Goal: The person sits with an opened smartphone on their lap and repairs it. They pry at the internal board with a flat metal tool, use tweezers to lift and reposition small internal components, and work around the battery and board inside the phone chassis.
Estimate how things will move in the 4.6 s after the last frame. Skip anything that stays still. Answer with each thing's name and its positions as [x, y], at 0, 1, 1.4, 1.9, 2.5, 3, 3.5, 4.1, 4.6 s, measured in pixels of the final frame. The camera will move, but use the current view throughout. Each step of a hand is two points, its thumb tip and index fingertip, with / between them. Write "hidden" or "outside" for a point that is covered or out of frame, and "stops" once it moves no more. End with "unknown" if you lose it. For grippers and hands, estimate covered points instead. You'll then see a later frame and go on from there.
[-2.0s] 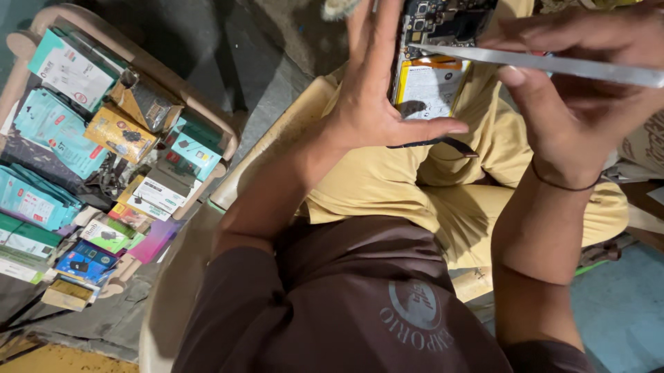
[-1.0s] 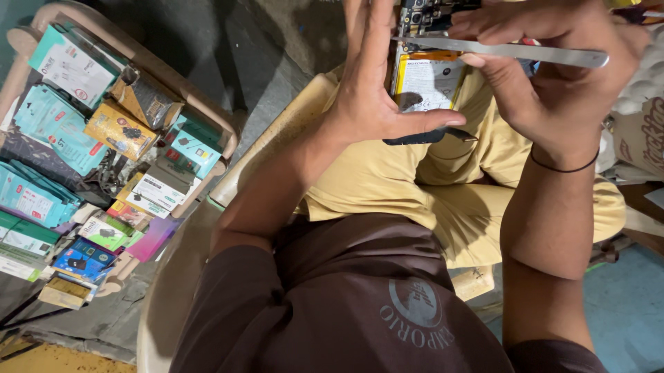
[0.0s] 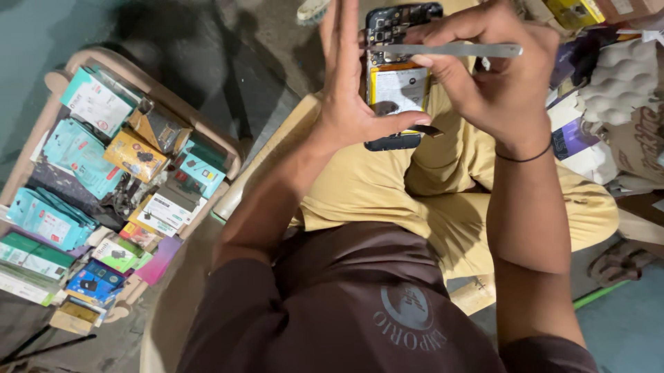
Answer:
opened smartphone: [399, 77] [394, 71] [391, 71] [389, 69] stops
metal tweezers: [448, 49] [430, 34] [425, 27] [515, 8] hidden hidden hidden hidden hidden
white toothbrush: [324, 6] outside outside outside outside stops
left hand: [428, 118]/outside [421, 101]/outside [418, 93]/outside [415, 92]/outside [408, 83]/outside stops
right hand: [428, 51]/[443, 44] [418, 38]/[422, 27] [414, 34]/[420, 21] [488, 18]/outside outside outside outside outside outside

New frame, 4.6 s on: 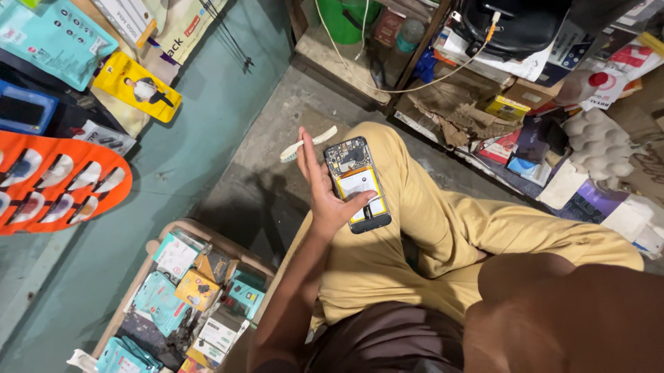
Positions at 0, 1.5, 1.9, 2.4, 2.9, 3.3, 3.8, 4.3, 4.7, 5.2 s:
metal tweezers: hidden hidden hidden [491, 167] [396, 158] [401, 182] [405, 185] [390, 183] stops
left hand: [376, 192]/[302, 133] [375, 191]/[301, 133] [376, 192]/[300, 133] [381, 192]/[298, 136] [382, 195]/[302, 134] [384, 197]/[304, 135] [384, 201]/[305, 136] stops
right hand: outside outside outside [515, 141]/[434, 173] [382, 154]/[384, 151] [381, 168]/[383, 162] [384, 169]/[391, 164] [372, 176]/[378, 169] stops

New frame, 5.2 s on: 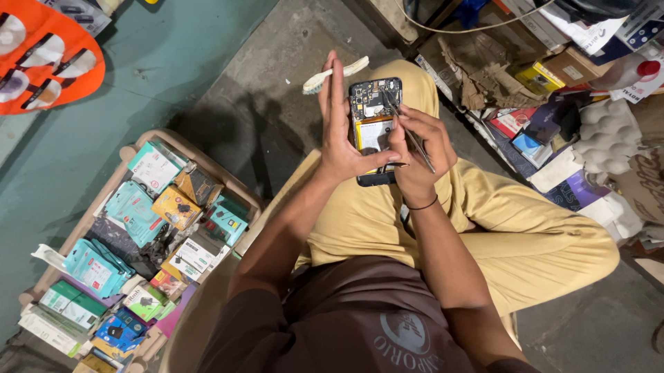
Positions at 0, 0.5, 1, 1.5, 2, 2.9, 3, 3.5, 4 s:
metal tweezers: [410, 134] [410, 133] [412, 129] [424, 121] [425, 120] [437, 116] [441, 120] [402, 135] [402, 136]
right hand: [395, 123]/[405, 119] [395, 122]/[405, 119] [397, 118]/[407, 115] [405, 115]/[414, 111] [408, 114]/[414, 109] [417, 107]/[426, 102] [418, 109]/[431, 104] [390, 125]/[400, 120] [389, 125]/[399, 120]

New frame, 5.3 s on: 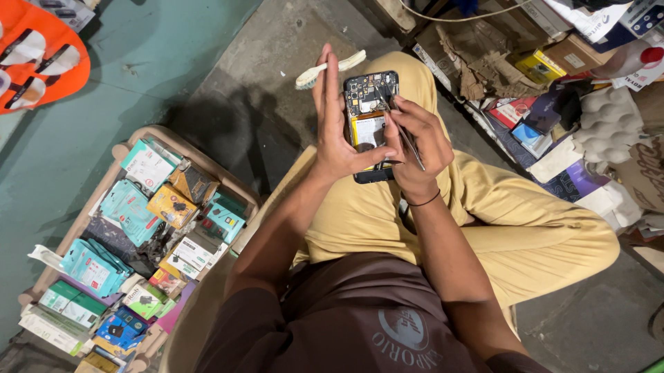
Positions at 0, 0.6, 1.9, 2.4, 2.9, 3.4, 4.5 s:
opened smartphone: [372, 125] [372, 127] [374, 134] [374, 154] [377, 164] [374, 162] [369, 158]
metal tweezers: [402, 130] [402, 131] [411, 133] [417, 164] [424, 185] [419, 182] [411, 174]
white toothbrush: [331, 67] [330, 68] [327, 69] [329, 78] [330, 78] [331, 82] [329, 84]
left hand: [396, 153]/[326, 57] [397, 155]/[326, 58] [370, 120]/[319, 58] [368, 145]/[315, 66] [375, 160]/[316, 69] [373, 158]/[319, 72] [367, 150]/[319, 76]
right hand: [387, 118]/[397, 112] [387, 118]/[397, 113] [396, 121]/[408, 119] [397, 151]/[416, 152] [402, 180]/[431, 177] [398, 169]/[424, 170] [389, 159]/[411, 159]

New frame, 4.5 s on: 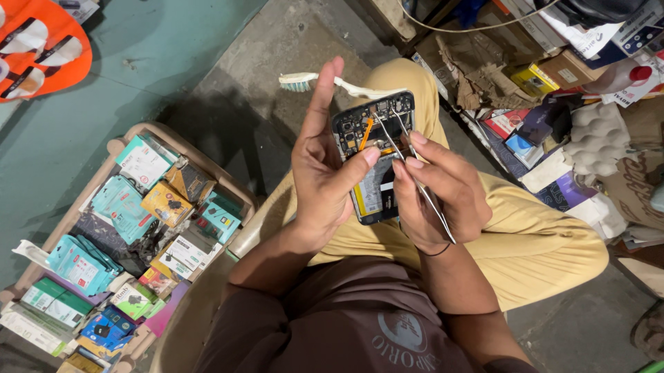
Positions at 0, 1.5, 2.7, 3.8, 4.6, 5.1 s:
metal tweezers: [418, 176] [419, 171] [499, 170] [460, 174] [459, 180] [446, 181]
right hand: [397, 161]/[420, 161] [396, 153]/[419, 154] [505, 177]/[506, 148] [438, 160]/[455, 151] [437, 165]/[453, 154] [424, 164]/[441, 159]

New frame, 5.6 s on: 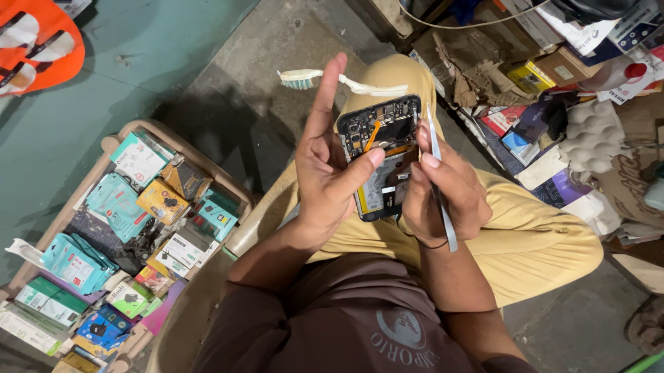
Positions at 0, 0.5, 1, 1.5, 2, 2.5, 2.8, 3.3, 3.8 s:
metal tweezers: [441, 179] [457, 179] [452, 178] [451, 178] [448, 175] [449, 174] [499, 191] [464, 189] [454, 188]
right hand: [416, 162]/[434, 156] [438, 167]/[452, 155] [431, 166]/[446, 158] [430, 162]/[443, 158] [429, 158]/[442, 155] [430, 158]/[442, 154] [476, 180]/[496, 168] [442, 180]/[459, 171] [431, 171]/[448, 168]

